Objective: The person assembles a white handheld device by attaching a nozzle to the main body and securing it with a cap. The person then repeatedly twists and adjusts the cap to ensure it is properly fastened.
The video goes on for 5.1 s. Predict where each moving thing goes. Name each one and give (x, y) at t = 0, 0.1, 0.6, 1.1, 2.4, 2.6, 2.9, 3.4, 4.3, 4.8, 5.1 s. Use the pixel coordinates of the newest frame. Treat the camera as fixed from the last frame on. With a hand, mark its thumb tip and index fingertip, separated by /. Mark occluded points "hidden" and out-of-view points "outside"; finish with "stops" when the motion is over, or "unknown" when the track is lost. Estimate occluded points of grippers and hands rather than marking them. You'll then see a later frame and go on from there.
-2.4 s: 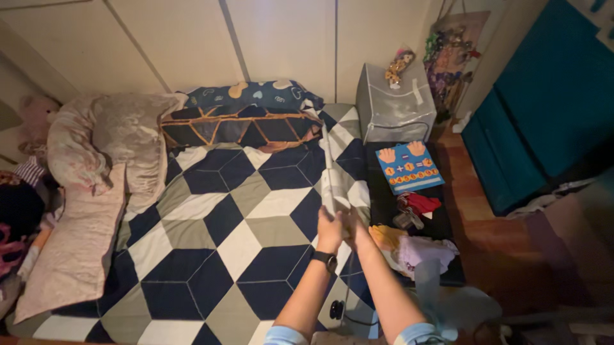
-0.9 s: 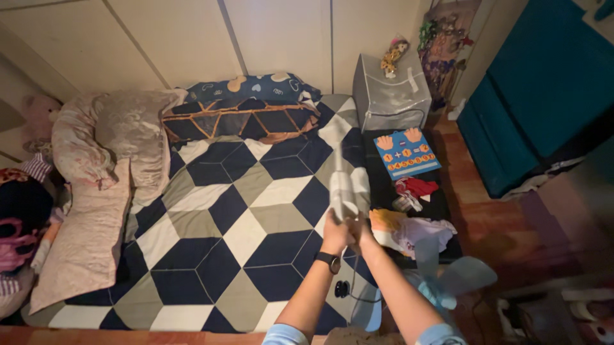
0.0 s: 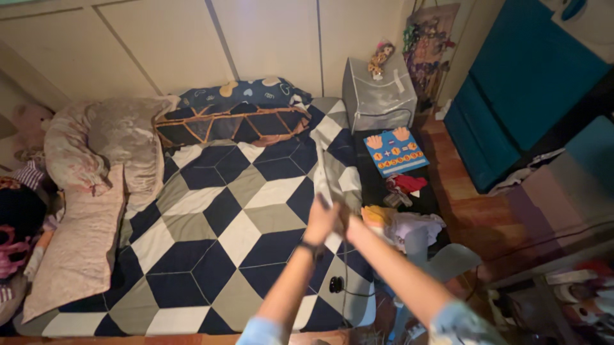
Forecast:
white handheld vacuum cleaner: (326, 180) (329, 172) (348, 203) (338, 157) (363, 169) (371, 181) (359, 167) (360, 177) (347, 165) (342, 162) (334, 151)
left hand: (339, 201)/(320, 189) (337, 183)/(326, 179) (356, 229)/(340, 217) (342, 173)/(345, 171) (367, 185)/(374, 183) (383, 205)/(391, 203) (365, 180)/(370, 177) (358, 194)/(363, 193) (342, 178)/(346, 177) (344, 171)/(344, 173) (334, 160)/(335, 164)
right hand: (335, 198)/(324, 202) (335, 181)/(327, 185) (362, 231)/(358, 229) (348, 169)/(346, 163) (375, 188)/(368, 190) (396, 213)/(385, 211) (371, 182)/(364, 187) (371, 205)/(365, 196) (356, 191)/(349, 181) (347, 181)/(340, 183) (338, 170)/(334, 169)

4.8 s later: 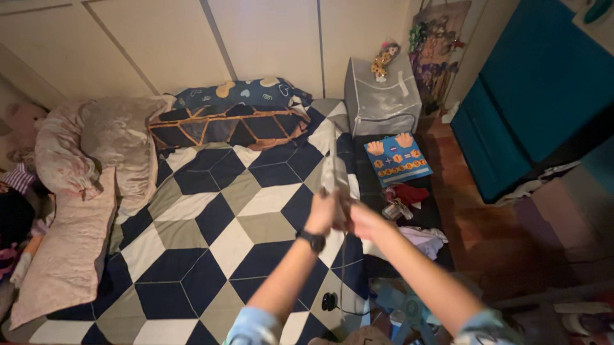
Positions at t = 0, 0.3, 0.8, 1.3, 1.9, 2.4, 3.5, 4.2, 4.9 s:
white handheld vacuum cleaner: (335, 177) (326, 165) (329, 187) (330, 190) (330, 184) (333, 232) (327, 180) (334, 185) (337, 151)
left hand: (336, 188)/(337, 189) (326, 175)/(327, 178) (335, 202)/(339, 202) (347, 210)/(345, 213) (332, 199)/(335, 202) (339, 261)/(345, 265) (333, 199)/(331, 197) (343, 205)/(330, 200) (338, 167)/(337, 170)
right hand: (340, 199)/(332, 200) (330, 186)/(327, 183) (351, 215)/(345, 211) (349, 214)/(340, 221) (343, 207)/(340, 204) (347, 279)/(345, 262) (334, 203)/(327, 203) (353, 208)/(342, 210) (339, 171)/(345, 164)

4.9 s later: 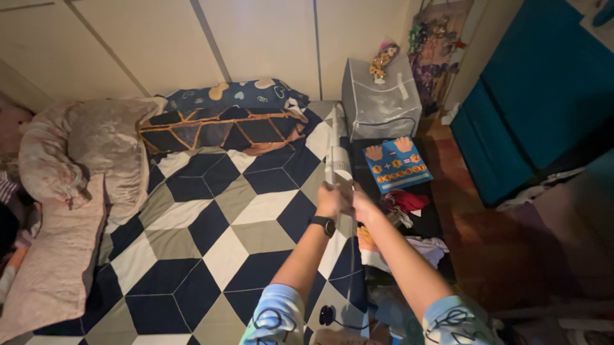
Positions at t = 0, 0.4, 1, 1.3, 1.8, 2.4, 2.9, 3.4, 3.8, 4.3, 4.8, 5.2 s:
white handheld vacuum cleaner: (338, 166) (318, 168) (332, 169) (312, 171) (334, 175) (329, 195) (321, 214) (319, 234) (325, 253) (295, 283) (319, 301) (225, 314)
left hand: (339, 183)/(337, 185) (319, 186)/(315, 183) (321, 189)/(319, 186) (308, 194)/(305, 189) (330, 199)/(328, 194) (324, 220)/(319, 215) (321, 240)/(312, 233) (316, 263)/(312, 255) (328, 288)/(314, 275) (294, 328)/(286, 313) outside/(303, 331) outside
right hand: (340, 187)/(346, 179) (322, 188)/(326, 178) (329, 194)/(337, 179) (320, 194)/(321, 185) (340, 201)/(344, 188) (336, 219)/(337, 208) (330, 243)/(334, 228) (324, 269)/(333, 249) (336, 287)/(340, 269) (300, 325)/(311, 297) (325, 340)/(331, 324) outside/(253, 323)

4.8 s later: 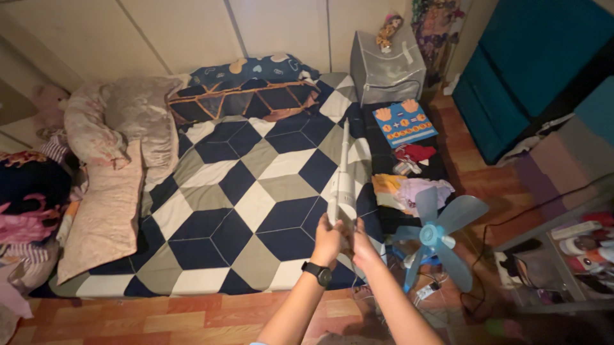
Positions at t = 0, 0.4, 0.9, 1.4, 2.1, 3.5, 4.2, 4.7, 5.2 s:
white handheld vacuum cleaner: (342, 192) (269, 206) (256, 213) (336, 194) (260, 211) (353, 175) (346, 122) (354, 141) (357, 128)
left hand: (340, 223)/(332, 213) (275, 234)/(269, 227) (268, 238)/(263, 230) (339, 224)/(335, 215) (271, 238)/(265, 231) (360, 201)/(347, 193) (348, 137)/(345, 136) (353, 156)/(354, 152) (355, 138)/(352, 134)
right hand: (348, 222)/(352, 216) (285, 238)/(288, 221) (282, 238)/(284, 224) (348, 229)/(352, 215) (280, 242)/(281, 223) (364, 210)/(368, 196) (355, 138)/(350, 138) (369, 173)/(358, 174) (366, 153)/(359, 152)

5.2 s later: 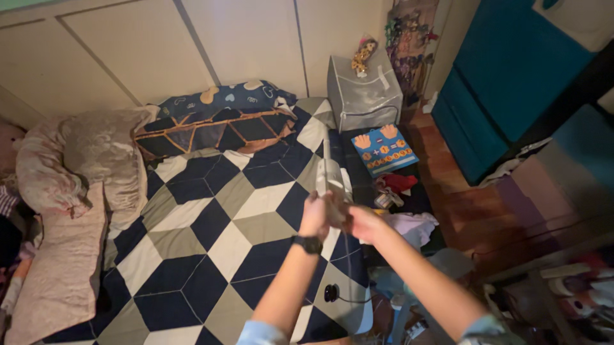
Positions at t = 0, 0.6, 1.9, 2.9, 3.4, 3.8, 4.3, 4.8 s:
white handheld vacuum cleaner: (330, 179) (325, 188) (329, 181) (324, 152) (311, 150) (309, 150) (321, 157) (307, 176)
left hand: (328, 194)/(324, 189) (317, 200)/(308, 194) (327, 195)/(315, 185) (325, 173)/(323, 172) (313, 169)/(309, 168) (308, 170)/(306, 167) (317, 178)/(317, 176) (306, 198)/(304, 196)
right hand: (343, 204)/(335, 203) (340, 212)/(330, 211) (340, 206)/(333, 204) (336, 168)/(334, 167) (318, 170)/(324, 165) (318, 169)/(318, 163) (327, 174)/(326, 171) (314, 195)/(314, 186)

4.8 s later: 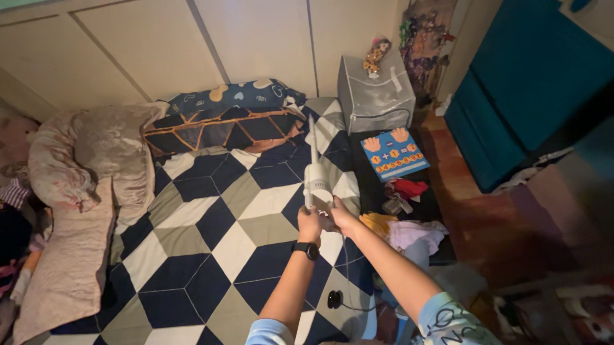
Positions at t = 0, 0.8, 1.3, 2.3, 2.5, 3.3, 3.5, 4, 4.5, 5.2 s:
white handheld vacuum cleaner: (317, 183) (312, 215) (321, 228) (289, 282) (287, 286) (218, 307) (219, 306) (312, 306) (323, 260) (331, 266)
left hand: (315, 206)/(313, 204) (310, 242)/(310, 237) (315, 257)/(312, 251) (280, 323)/(274, 310) (279, 329)/(276, 316) outside/(222, 335) outside/(221, 337) outside/(304, 339) (323, 289)/(326, 285) (325, 299)/(330, 293)
right hand: (323, 203)/(323, 193) (321, 239)/(322, 228) (325, 260)/(330, 244) (292, 323)/(301, 297) (294, 322)/(299, 302) (235, 344)/(239, 317) (242, 337)/(244, 311) outside/(333, 326) (336, 277)/(332, 282) (349, 305)/(345, 280)

